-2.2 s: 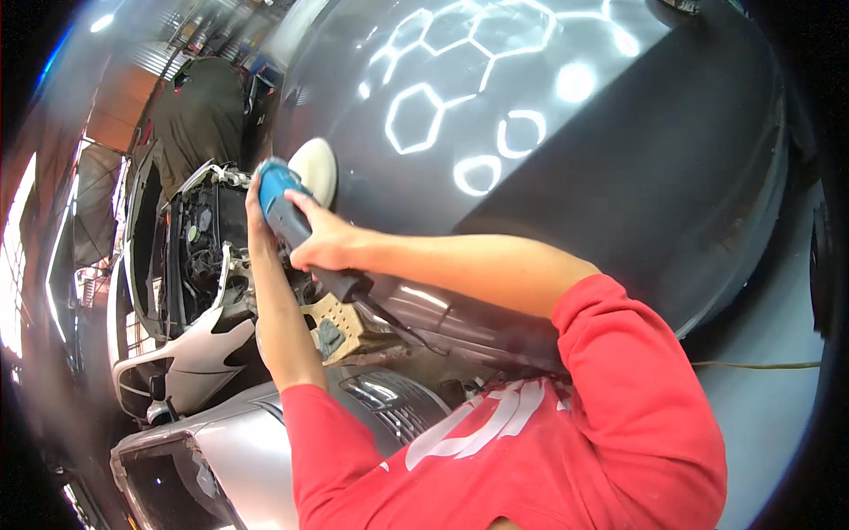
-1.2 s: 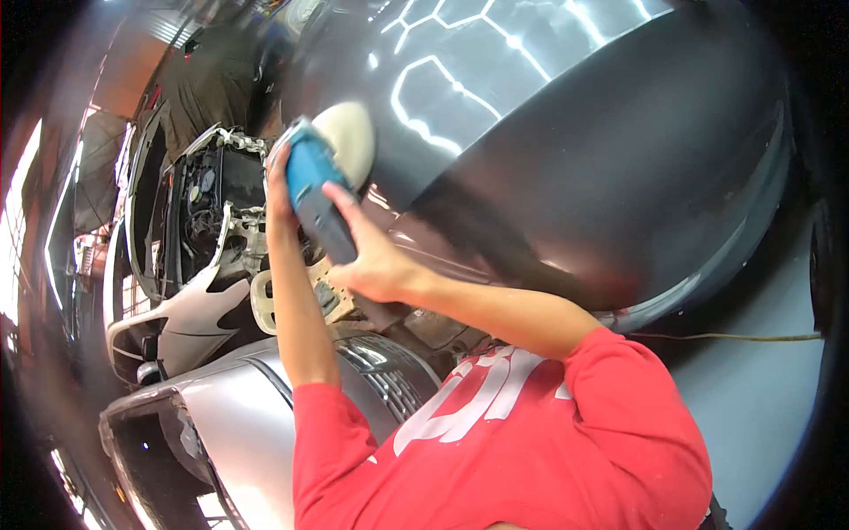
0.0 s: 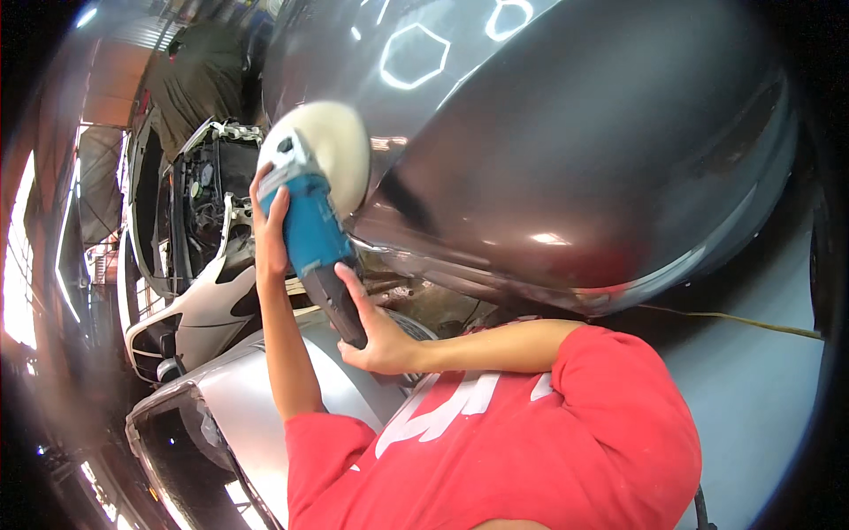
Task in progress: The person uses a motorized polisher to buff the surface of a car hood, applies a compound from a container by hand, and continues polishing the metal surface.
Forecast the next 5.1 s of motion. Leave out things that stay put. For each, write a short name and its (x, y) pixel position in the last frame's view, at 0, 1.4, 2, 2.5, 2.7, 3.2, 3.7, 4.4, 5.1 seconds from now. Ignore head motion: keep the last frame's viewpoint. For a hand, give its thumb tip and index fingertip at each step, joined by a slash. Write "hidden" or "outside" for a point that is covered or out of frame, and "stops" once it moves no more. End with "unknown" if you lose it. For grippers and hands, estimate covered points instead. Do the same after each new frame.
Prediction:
blue and black electric polisher with cream pad: (314, 236) (299, 224) (331, 152) (291, 239) (302, 173) (359, 72) (288, 209) (401, 22) (296, 243)
left hand: (281, 189)/(271, 165) (265, 179)/(257, 160) (296, 85)/(295, 72) (242, 207)/(264, 192) (255, 129)/(286, 122) (309, 16)/(345, 22) (245, 171)/(271, 163) outside (253, 200)/(253, 185)
right hand: (343, 344)/(343, 262) (329, 329)/(324, 243) (351, 284)/(355, 169) (328, 322)/(303, 235) (326, 274)/(317, 170) (358, 187)/(379, 67) (311, 289)/(300, 194) (372, 152)/(440, 24) (336, 351)/(320, 255)

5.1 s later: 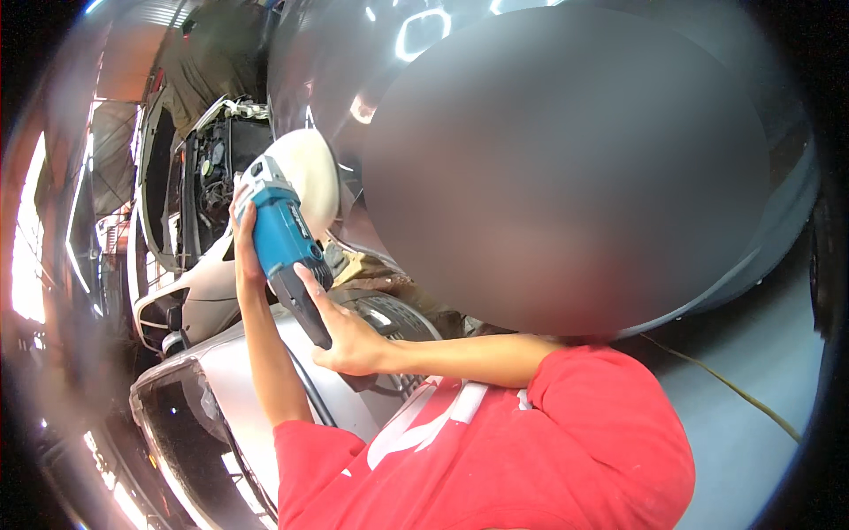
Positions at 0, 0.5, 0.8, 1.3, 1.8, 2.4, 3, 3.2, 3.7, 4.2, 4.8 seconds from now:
blue and black electric polisher with cream pad: (287, 244) (315, 207) (330, 176) (291, 265) (300, 186) (290, 222) (319, 105) (392, 29) (280, 173) (269, 169) (267, 189)
left hand: (248, 200)/(251, 182) (279, 146)/(274, 107) (305, 85)/(304, 47) (255, 233)/(253, 213) (266, 134)/(264, 118) (256, 182)/(254, 165) (281, 65)/(285, 49) outside (250, 148)/(260, 132) (242, 145)/(255, 130) (240, 172)/(253, 158)
right hand: (317, 350)/(307, 259) (314, 349)/(335, 259) (310, 334)/(350, 231) (327, 357)/(311, 284) (327, 302)/(325, 205) (321, 324)/(308, 237) (318, 215)/(330, 98) (356, 160)/(390, 33) (285, 247)/(277, 167) (275, 228)/(268, 161) (272, 236)/(262, 179)

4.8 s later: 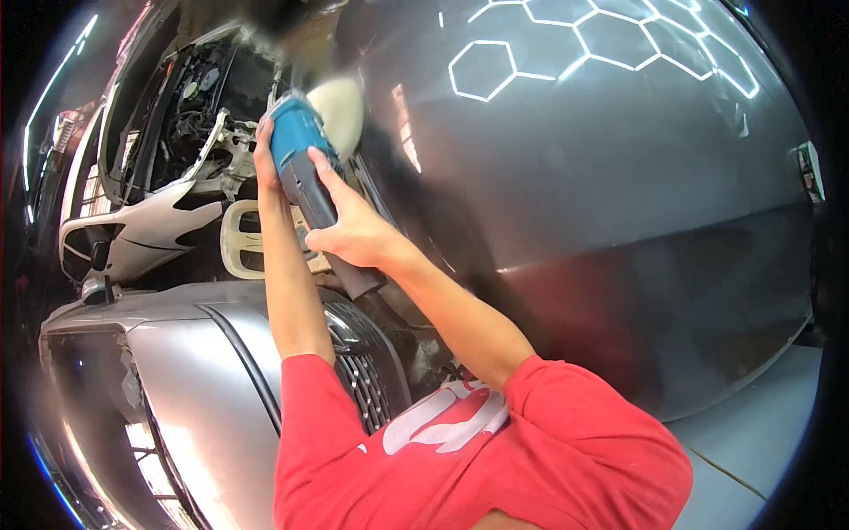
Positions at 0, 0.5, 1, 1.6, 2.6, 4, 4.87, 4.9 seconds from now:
blue and black electric polisher with cream pad: (305, 159) (354, 72) (316, 127) (382, 175) (331, 258) (463, 266) (357, 313) (352, 313)
left hand: (266, 117)/(286, 106) (322, 25)/(343, 22) (282, 89)/(307, 77) (347, 90)/(371, 77) (279, 209)/(289, 185) (403, 152)/(414, 121) (295, 249)/(307, 215) (293, 252)/(303, 217)
right hand: (314, 237)/(318, 146) (335, 154)/(369, 64) (316, 213)/(330, 122) (393, 314)/(426, 184) (369, 366)/(352, 266) (453, 434)/(509, 314) (394, 446)/(394, 352) (392, 444)/(388, 350)

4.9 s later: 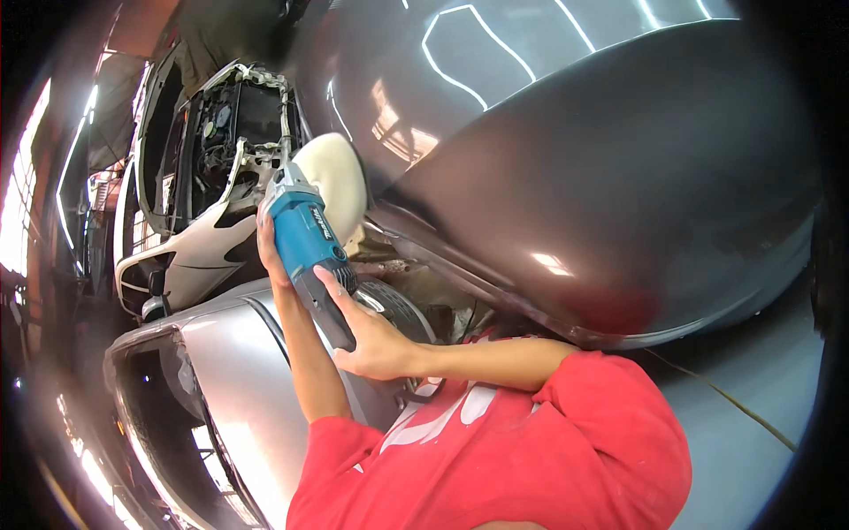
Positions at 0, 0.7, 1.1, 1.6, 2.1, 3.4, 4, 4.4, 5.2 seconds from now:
blue and black electric polisher with cream pad: (308, 246) (333, 198) (307, 231) (380, 127) (324, 223) (319, 240) (469, 63) (326, 192) (587, 24)
left hand: (268, 213)/(278, 191) (297, 146)/(298, 118) (268, 197)/(269, 175) (341, 33)/(361, 19) (276, 166)/(304, 152) (280, 222)/(289, 196) outside (284, 164)/(297, 141) outside
right hand: (340, 353)/(326, 266) (343, 329)/(354, 245) (337, 326)/(327, 253) (357, 283)/(403, 145) (343, 346)/(339, 227) (362, 325)/(327, 228) (456, 215)/(523, 55) (359, 297)/(340, 182) (610, 186)/(644, 38)

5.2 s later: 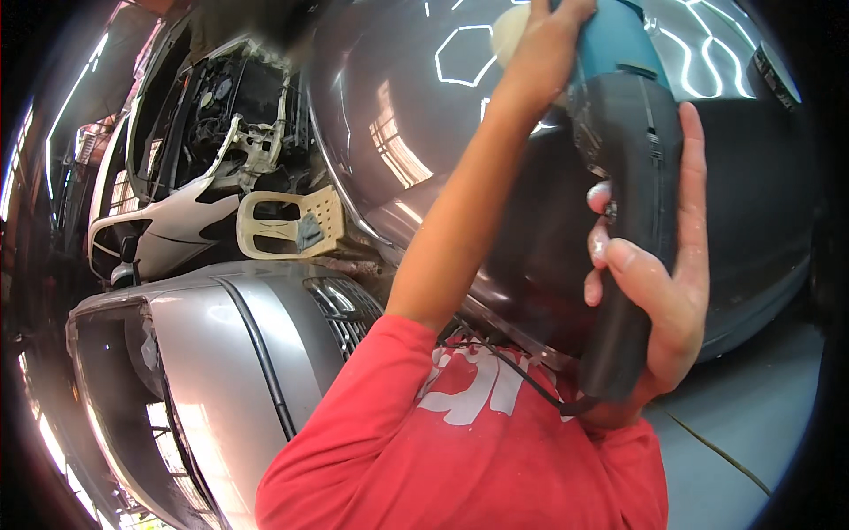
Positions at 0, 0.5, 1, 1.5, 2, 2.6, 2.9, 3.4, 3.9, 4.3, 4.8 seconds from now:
blue and black electric polisher with cream pad: (624, 93) (310, 203) (467, 108) (412, 158) (525, 87) (352, 161) (420, 112) (563, 80) (415, 128) (327, 221) (449, 159)
left hand: (588, 9)/(576, 1) (294, 197)/(264, 175) (471, 74)/(429, 10) (425, 137)/(370, 69) (518, 92)/(505, 6) (324, 177)/(289, 138) (412, 99)/(378, 40) (574, 92)/(558, 1) (377, 173)/(330, 118) (293, 230)/(252, 199) (360, 209)/(306, 147)
right hand: (620, 248)/(671, 120) (331, 299)/(322, 199) (408, 269)/(480, 131) (363, 328)/(423, 184) (452, 247)/(538, 102) (352, 295)/(367, 169) (398, 256)/(440, 120) (510, 238)/(569, 96) (395, 284)/(433, 140) (347, 344)/(345, 228) (400, 401)/(505, 184)

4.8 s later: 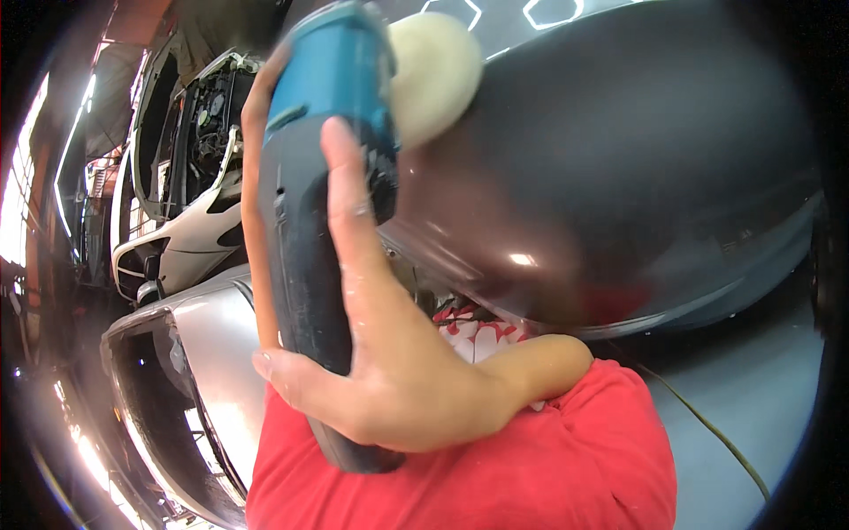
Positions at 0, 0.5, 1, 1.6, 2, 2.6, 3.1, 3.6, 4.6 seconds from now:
blue and black electric polisher with cream pad: (329, 132) (284, 210) (412, 162) (304, 240) (289, 166) (309, 132) (296, 104) (358, 19) (329, 106)
left hand: (278, 193)/(235, 151) (244, 247)/(218, 218) (314, 117)/(340, 91) (265, 232)/(282, 211) (270, 173)/(248, 144) (286, 129)/(271, 95) (260, 89)/(282, 63) outside (324, 103)/(279, 54)
right hand: (278, 353)/(355, 142) (270, 365)/(288, 219) (475, 407)/(598, 113) (343, 361)/(328, 213) (290, 281)/(298, 162) (300, 265)/(313, 137) (295, 195)/(308, 95) (321, 125)/(368, 17) (292, 264)/(331, 129)

